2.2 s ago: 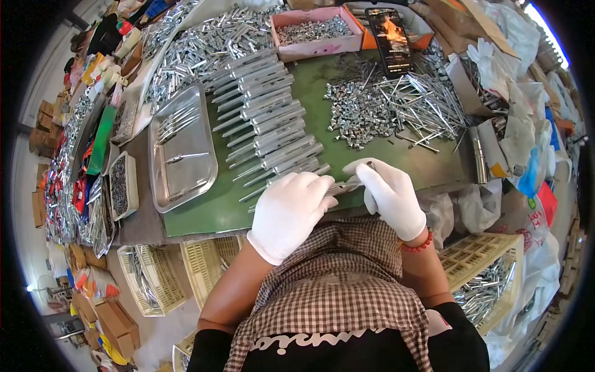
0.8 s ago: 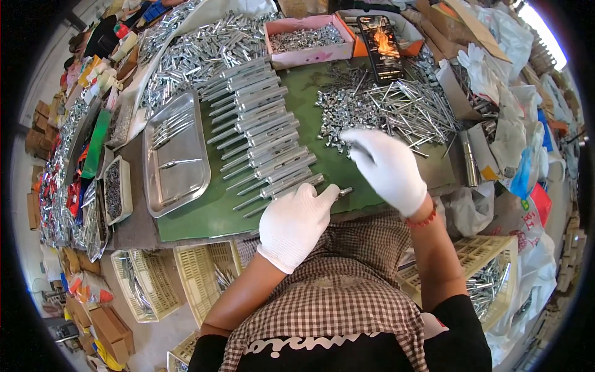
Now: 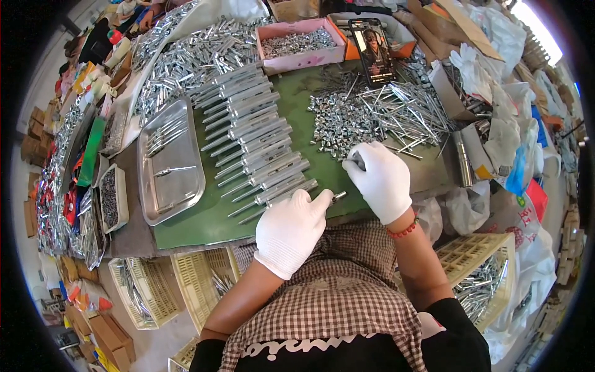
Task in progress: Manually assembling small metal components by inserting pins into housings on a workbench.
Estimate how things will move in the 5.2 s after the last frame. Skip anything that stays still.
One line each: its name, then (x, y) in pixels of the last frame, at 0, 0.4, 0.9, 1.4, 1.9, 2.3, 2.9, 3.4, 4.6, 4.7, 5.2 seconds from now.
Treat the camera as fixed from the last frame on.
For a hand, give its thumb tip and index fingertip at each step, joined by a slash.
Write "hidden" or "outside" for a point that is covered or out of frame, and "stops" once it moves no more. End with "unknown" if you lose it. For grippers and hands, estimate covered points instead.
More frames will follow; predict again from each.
steel tube with thin rod: (336, 197) (336, 197) (334, 201) (333, 204) (337, 197) (260, 244) hidden hidden hidden hidden hidden
steel tube with thin rod: (270, 174) (270, 174) (270, 174) (270, 174) (270, 174) (270, 174) (270, 174) (291, 160) (325, 203) stops
small dark metal tool: (357, 162) (355, 162) (358, 203) (350, 201) (370, 164) (359, 185) (369, 169) (328, 200) (359, 191) stops
left hand: (317, 211)/(324, 200) (318, 211)/(324, 199) (319, 211)/(325, 200) (320, 213)/(327, 198) (323, 212)/(326, 197) (324, 212)/(321, 206) (206, 286)/(198, 278) (286, 172)/(277, 163) (309, 214)/(321, 197) (309, 214)/(321, 196) (310, 212)/(318, 190)
right hand: (347, 163)/(357, 163) (348, 163)/(350, 160) (345, 202)/(344, 199) (341, 201)/(346, 198) (380, 143)/(356, 168) (363, 162)/(348, 191) (381, 146)/(359, 175) (311, 203)/(313, 191) (340, 198)/(339, 197) (341, 197)/(339, 193) (341, 199)/(339, 190)

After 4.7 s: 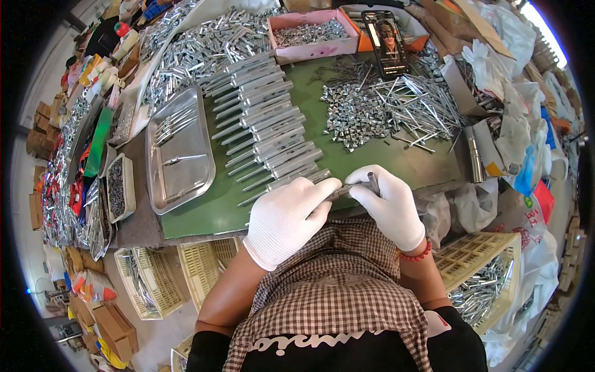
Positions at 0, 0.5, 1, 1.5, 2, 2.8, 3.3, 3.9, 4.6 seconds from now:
steel tube with thin rod: (337, 193) (334, 192) (351, 192) (352, 193) (348, 191) (351, 190) (350, 191) (346, 198) (357, 190)
small dark metal tool: (374, 182) (376, 182) (345, 95) (361, 134) (377, 181) (350, 153) (368, 164) (350, 180) (384, 181)
left hand: (321, 204)/(333, 187) (322, 202)/(331, 180) (329, 208)/(338, 193) (330, 207)/(340, 193) (329, 204)/(337, 191) (330, 204)/(337, 193) (329, 205)/(337, 192) (326, 211)/(336, 198) (339, 205)/(346, 190)
right hand: (353, 188)/(351, 183) (353, 190)/(351, 181) (346, 98)/(348, 97) (312, 79)/(310, 78) (358, 186)/(361, 177) (351, 156)/(356, 152) (370, 165)/(367, 160) (347, 185)/(346, 177) (373, 183)/(366, 175)

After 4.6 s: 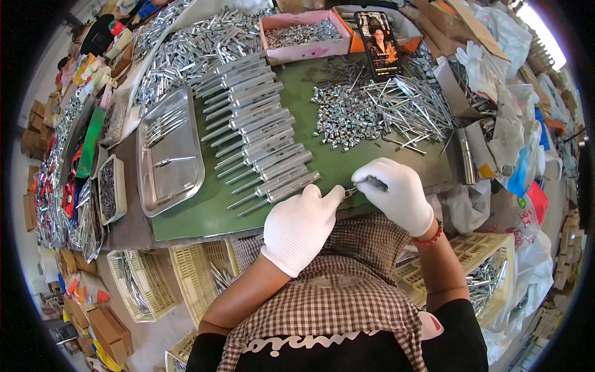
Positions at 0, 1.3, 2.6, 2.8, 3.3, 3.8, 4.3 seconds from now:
small dark metal tool: (376, 183) (374, 188) hidden hidden hidden hidden (388, 186)
right hand: (364, 185)/(357, 177) (357, 182)/(353, 169) (394, 203)/(373, 206) (345, 232)/(345, 231) (332, 227)/(332, 225) (332, 229)/(331, 227) (372, 189)/(372, 183)

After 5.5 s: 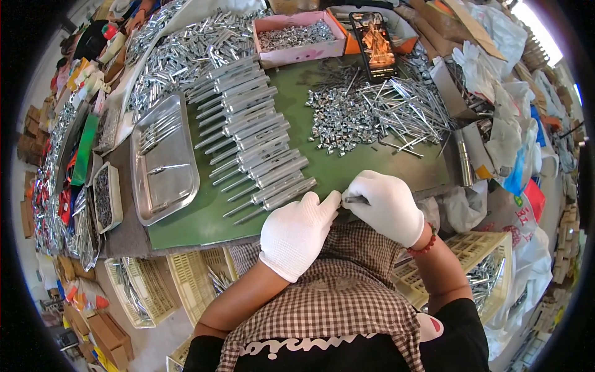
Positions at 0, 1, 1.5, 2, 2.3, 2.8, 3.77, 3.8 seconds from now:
steel tube with thin rod: (340, 203) (338, 203) (271, 231) (339, 199) stops
small dark metal tool: (356, 199) (366, 179) (386, 178) (362, 198) (358, 201) (353, 205) (386, 185) (387, 184)
left hand: (332, 216)/(334, 200) (326, 214)/(326, 203) (338, 202)/(331, 201) (335, 206)/(328, 199) (330, 207)/(327, 195) (327, 205)/(326, 194) (327, 210)/(328, 197) (327, 211)/(328, 197)
right hand: (348, 203)/(353, 197) (373, 154)/(360, 196) (392, 158)/(371, 184) (349, 197)/(346, 191) (346, 197)/(344, 193) (344, 195)/(344, 193) (361, 187)/(362, 178) (364, 185)/(365, 177)

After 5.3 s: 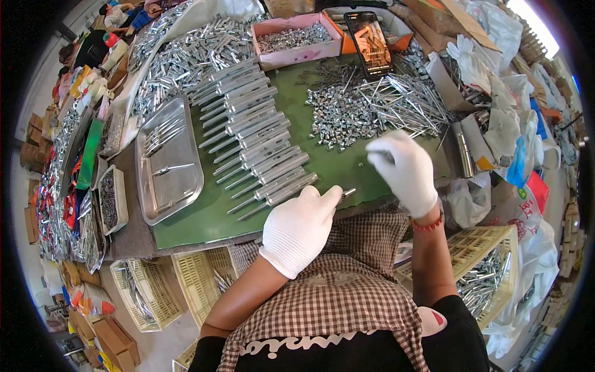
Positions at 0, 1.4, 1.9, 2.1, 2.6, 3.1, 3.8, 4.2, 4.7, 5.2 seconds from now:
steel tube with thin rod: (346, 194) (344, 199) (347, 194) (345, 193) (343, 195) (343, 197) (342, 187) (339, 193) (308, 212) hidden
small dark metal tool: (386, 157) (360, 198) (363, 194) (363, 190) (361, 189) (361, 191) (383, 155) (368, 175) (389, 164) (380, 162)
left hand: (329, 210)/(333, 198) (327, 214)/(339, 191) (331, 213)/(338, 187) (329, 213)/(337, 185) (327, 212)/(336, 187) (324, 214)/(336, 191) (320, 205)/(330, 184) (323, 210)/(329, 194) (297, 225)/(289, 218) (295, 219)/(290, 211)
right hand: (370, 159)/(370, 151) (352, 198)/(348, 191) (353, 194)/(356, 194) (351, 193)/(357, 194) (350, 194)/(354, 193) (350, 197)/(354, 196) (369, 154)/(366, 171) (373, 148)/(364, 182) (400, 142)/(386, 178) (388, 138)/(380, 164)

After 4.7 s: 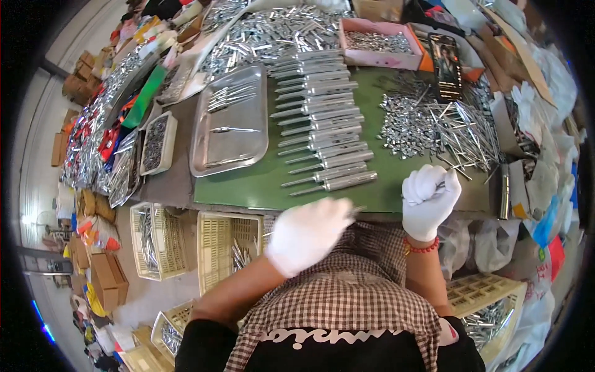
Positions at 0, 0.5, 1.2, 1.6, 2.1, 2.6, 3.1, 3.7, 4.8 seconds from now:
steel tube with thin rod: (342, 183) (350, 191) hidden hidden (382, 203) (371, 202) (369, 184) (365, 174) (374, 193)
small dark metal tool: (440, 187) (431, 183) hidden hidden (413, 195) (431, 179) (426, 136) (411, 107) (384, 197)
left hand: (340, 220)/(334, 212) (341, 215)/(339, 205) (378, 194)/(372, 188) (380, 217)/(378, 203) (364, 212)/(385, 194) (351, 209)/(362, 199) (348, 192)/(360, 181) (347, 181)/(355, 173) (359, 198)/(365, 189)
right hand: (455, 169)/(434, 199) (444, 163)/(430, 185) (412, 174)/(399, 163) (409, 196)/(398, 191) (398, 197)/(398, 199) (419, 175)/(421, 174) (419, 135)/(422, 135) (407, 107)/(407, 107) (382, 198)/(383, 191)

